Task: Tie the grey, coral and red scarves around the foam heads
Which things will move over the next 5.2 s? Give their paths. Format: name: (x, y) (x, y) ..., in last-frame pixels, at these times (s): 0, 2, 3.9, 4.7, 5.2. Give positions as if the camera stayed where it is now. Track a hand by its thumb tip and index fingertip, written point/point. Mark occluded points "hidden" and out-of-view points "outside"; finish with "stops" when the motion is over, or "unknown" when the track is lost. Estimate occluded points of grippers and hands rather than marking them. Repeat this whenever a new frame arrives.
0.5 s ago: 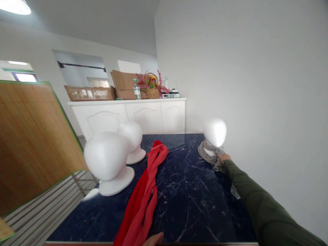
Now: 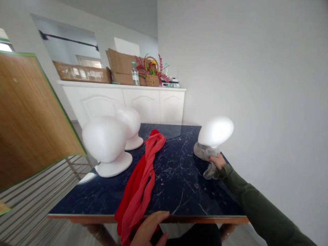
white foam head: (213, 136) (206, 159) stops
grey scarf: (208, 157) (203, 202) (233, 151) (178, 190) (155, 184)
left hand: (162, 233)/(167, 215) (196, 193)/(196, 186) (155, 130)/(154, 131) unknown
right hand: (210, 159)/(211, 160) (219, 179)/(220, 186) (236, 126)/(237, 127) (238, 236)/(213, 207) (170, 198)/(170, 198)

